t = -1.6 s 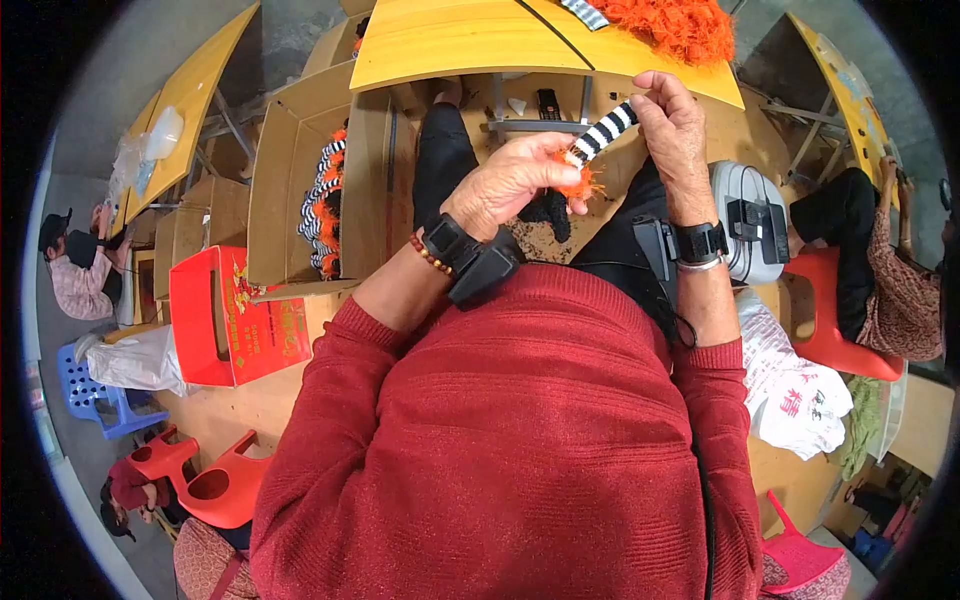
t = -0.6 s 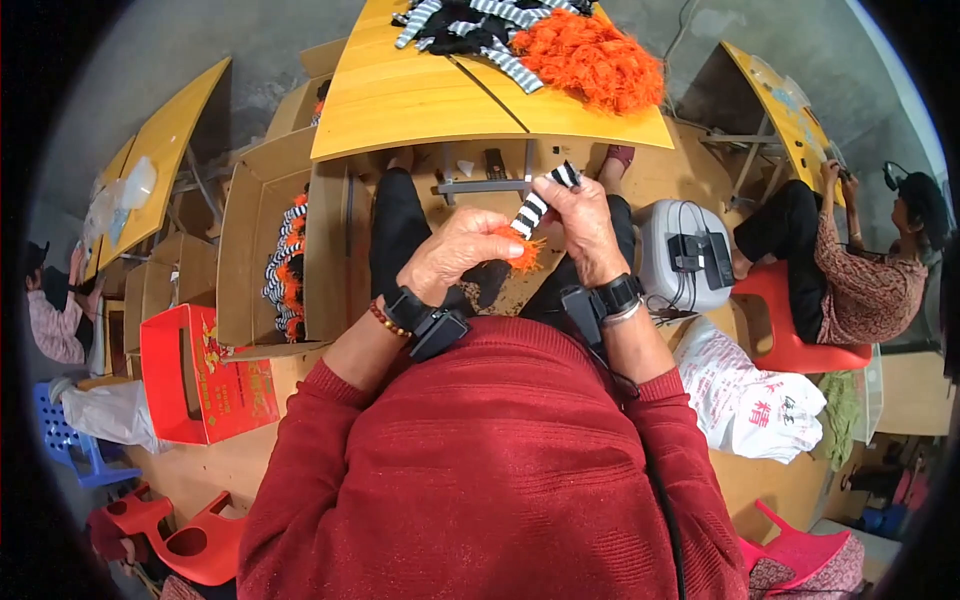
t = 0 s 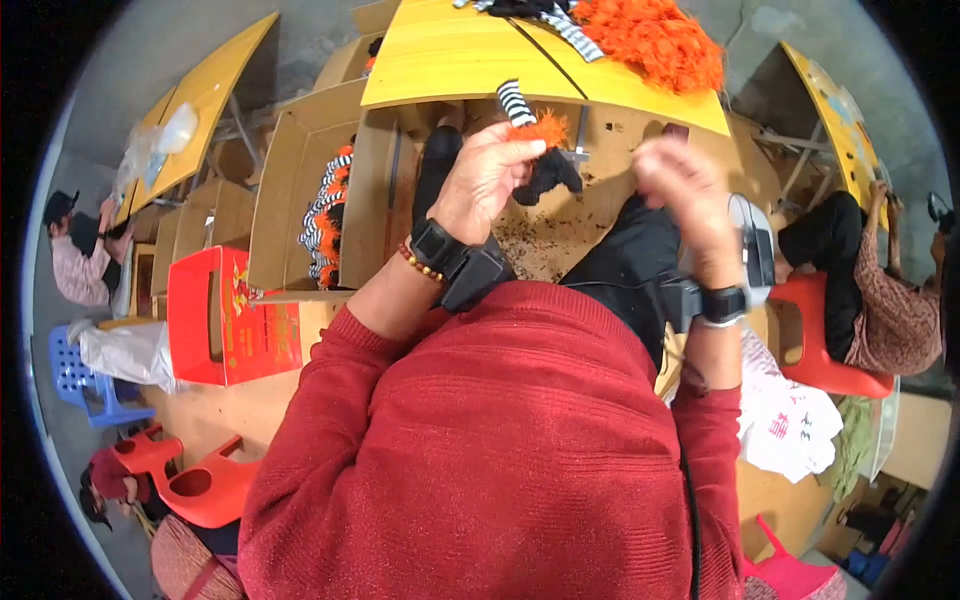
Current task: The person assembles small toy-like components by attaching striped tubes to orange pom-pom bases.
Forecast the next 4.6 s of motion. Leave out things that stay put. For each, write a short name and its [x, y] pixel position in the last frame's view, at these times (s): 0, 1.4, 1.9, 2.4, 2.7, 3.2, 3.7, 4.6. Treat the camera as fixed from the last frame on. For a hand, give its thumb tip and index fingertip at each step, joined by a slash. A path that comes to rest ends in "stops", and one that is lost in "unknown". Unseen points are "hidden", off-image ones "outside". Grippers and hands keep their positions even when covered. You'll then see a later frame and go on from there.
striped fabric tube with black foot: [569, 31] [577, 38] [548, 55] [559, 33] [546, 74] [554, 127] [555, 130] [561, 185]
left hand: [540, 141]/[543, 126] [316, 206]/[319, 207] [376, 153]/[378, 150] [504, 87]/[519, 95] [515, 64]/[551, 80] [540, 106]/[544, 99] [548, 121]/[557, 120] [552, 173]/[558, 177]
right hand: [650, 164]/[641, 158] [596, 66]/[604, 64] [585, 74]/[590, 77] [604, 30]/[608, 33] [579, 95]/[588, 91] [622, 161]/[625, 148] [605, 166]/[602, 162] [603, 176]/[592, 181]

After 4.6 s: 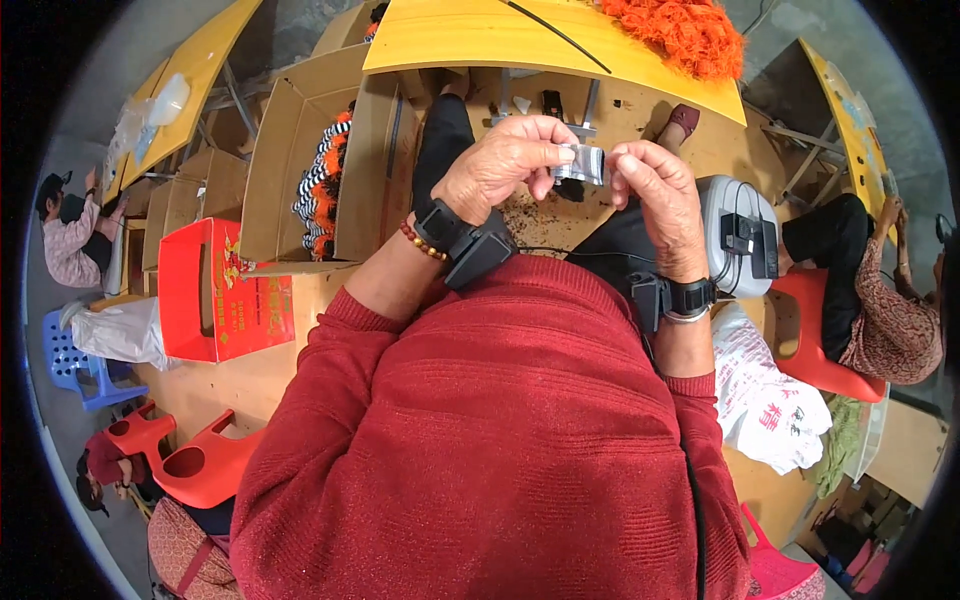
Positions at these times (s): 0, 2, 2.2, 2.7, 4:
striped fabric tube with black foot: [578, 163] [584, 127] [587, 127] [575, 112] [568, 145]
left hand: [571, 151]/[575, 156] [576, 138]/[574, 129] [582, 141]/[585, 136] [566, 130]/[575, 118] [560, 141]/[565, 144]
right hand: [625, 159]/[611, 163] [603, 139]/[601, 150] [590, 138]/[587, 145] [583, 135]/[584, 131] [575, 151]/[590, 160]

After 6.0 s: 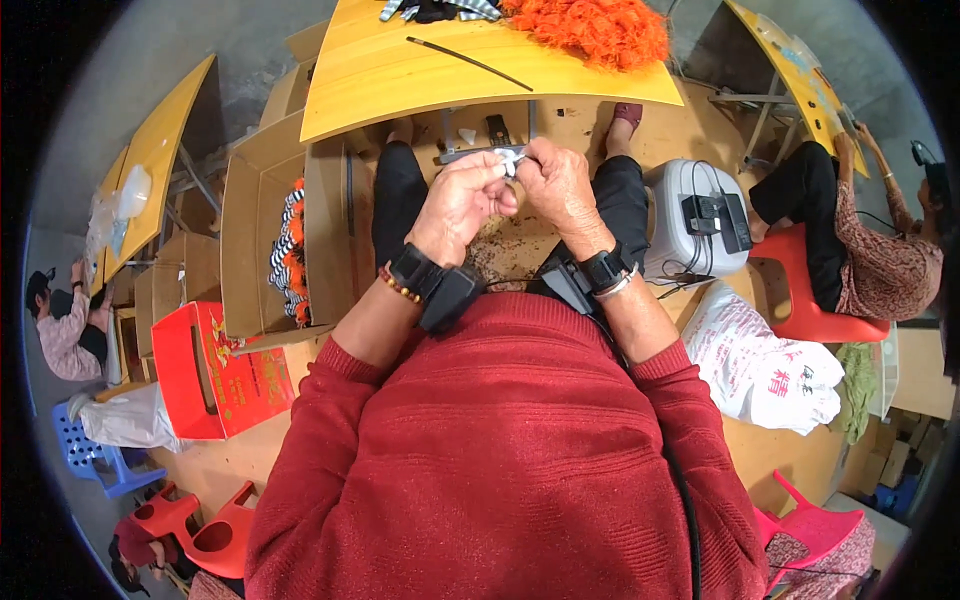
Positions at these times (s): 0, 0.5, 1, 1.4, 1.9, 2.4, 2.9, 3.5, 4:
striped fabric tube with black foot: [509, 160] [500, 163] [504, 173] [514, 170] [487, 169] [513, 183] [519, 188] [508, 194] [493, 183]
left hand: [494, 164]/[508, 164] [516, 180]/[511, 184] [501, 172]/[508, 171] [506, 166]/[515, 164] [476, 174]/[483, 173] [509, 187]/[512, 186] [510, 187]/[518, 188] [499, 174]/[517, 187] [494, 158]/[504, 174]
right hand: [525, 160]/[530, 160] [521, 178]/[525, 181] [509, 178]/[512, 177] [527, 173]/[536, 175] [506, 173]/[515, 174] [531, 184]/[533, 198] [535, 183]/[536, 189] [521, 184]/[515, 195] [518, 179]/[518, 193]

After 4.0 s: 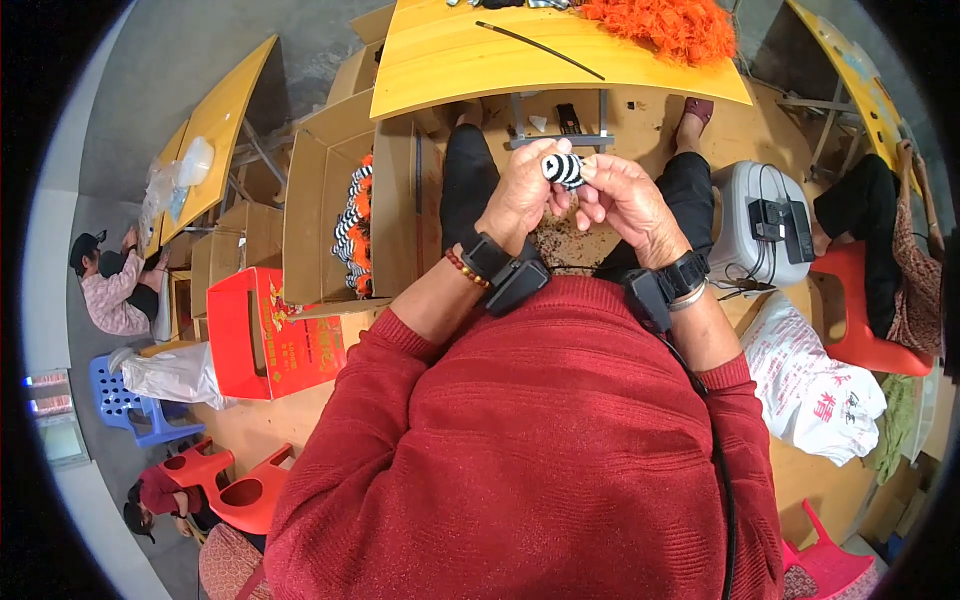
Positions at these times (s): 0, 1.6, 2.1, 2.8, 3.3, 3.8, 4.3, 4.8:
striped fabric tube with black foot: [562, 169] [494, 173] [500, 178] [415, 137] [429, 137] [440, 116] [440, 136] [459, 137]
thin black stick: [542, 48] [532, 51] [541, 51] [496, 149] [492, 167] [491, 152] [488, 163] [509, 157]
left hand: [564, 145]/[574, 162] [490, 154]/[486, 143] [479, 142]/[479, 139] [371, 109]/[381, 103] [391, 99]/[405, 90] [432, 85]/[450, 87] [390, 85]/[410, 81] [420, 74]/[451, 78]
right hand: [587, 167]/[587, 181] [588, 80]/[594, 83] [601, 76]/[598, 75] [568, 185]/[581, 191] [571, 196]/[568, 184] [543, 184]/[541, 182] [545, 190]/[545, 191] [557, 185]/[566, 185]

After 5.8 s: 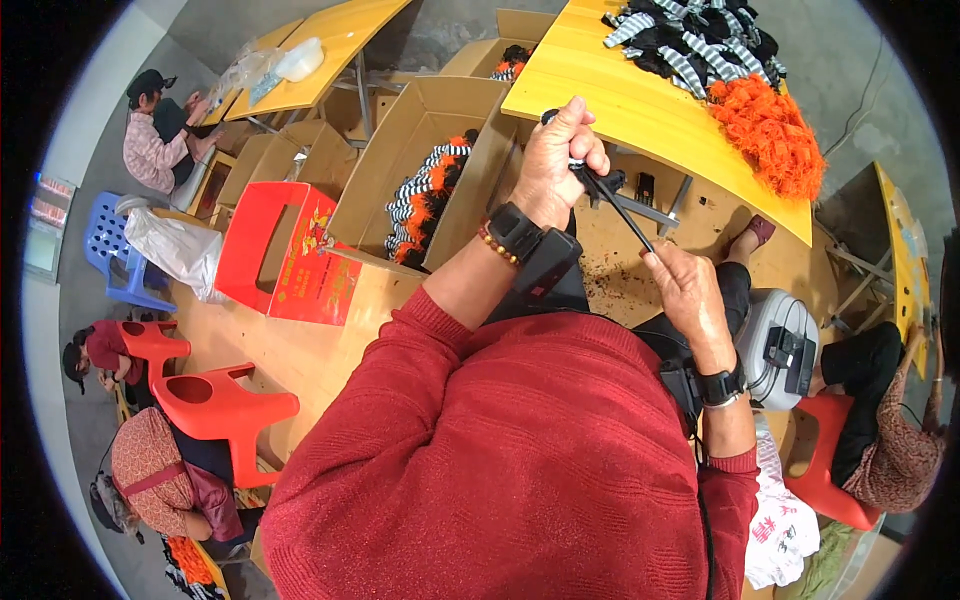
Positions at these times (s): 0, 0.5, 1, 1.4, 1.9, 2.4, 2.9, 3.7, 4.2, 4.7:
striped fabric tube with black foot: [578, 162] [555, 126] [577, 146] [535, 120] [581, 140] [547, 126] [555, 146] [558, 146] [581, 153] [598, 142]
thin black stick: [621, 211] [603, 196] [611, 205] [606, 204] [614, 206] [604, 202] [606, 216] [606, 209] [619, 213] hidden
left hand: [575, 99]/[589, 121] [587, 118]/[600, 140] [622, 155]/[627, 162] [558, 115]/[570, 117] [601, 147]/[616, 168] [549, 112]/[575, 147] [558, 122]/[577, 143] [566, 120]/[578, 145] [571, 120]/[591, 137] [609, 134]/[619, 152]
right hand: [650, 257]/[653, 260] [614, 221]/[619, 238] [618, 228]/[614, 243] [631, 247]/[631, 265] [618, 224]/[613, 245] [621, 238]/[620, 261] [624, 248]/[620, 268] [620, 236]/[617, 256] [626, 230]/[620, 249] [625, 216]/[620, 230]

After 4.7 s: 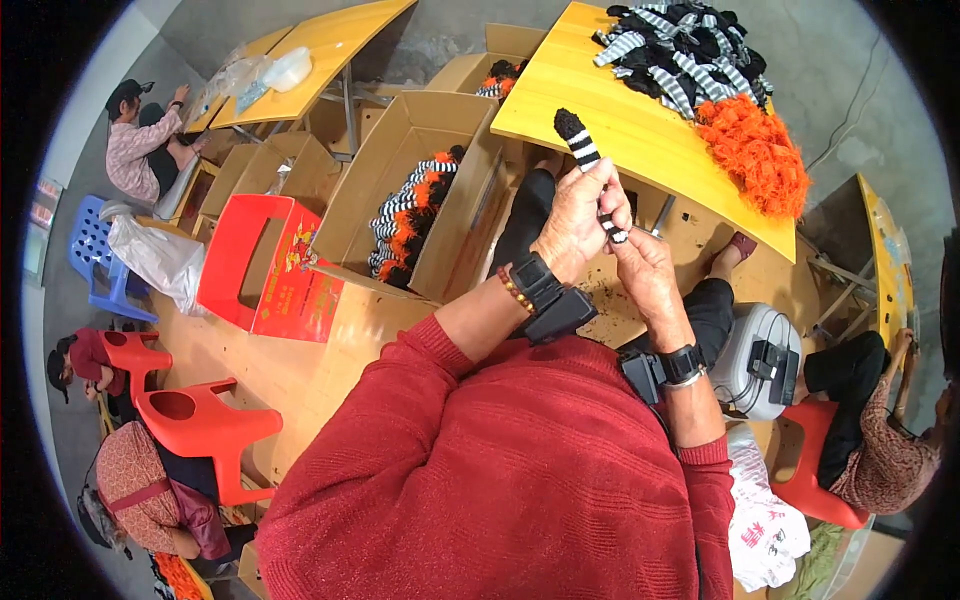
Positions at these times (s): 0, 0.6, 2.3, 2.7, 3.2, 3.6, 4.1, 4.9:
striped fabric tube with black foot: [590, 165] [581, 168] [591, 194] [586, 201] [592, 205] [600, 207] [601, 200] [601, 198]
left hand: [601, 157]/[610, 175] [570, 134]/[585, 164] [593, 150]/[598, 167] [593, 157]/[596, 173] [608, 179]/[605, 183] [609, 171]/[611, 183] [596, 158]/[612, 175] [550, 122]/[581, 132]
right hand: [614, 238]/[609, 252] [607, 242]/[604, 258] [615, 250]/[609, 266] [618, 259]/[614, 275] [616, 258]/[615, 274] [622, 257]/[616, 272] [626, 258]/[618, 272] [627, 263]/[619, 280]

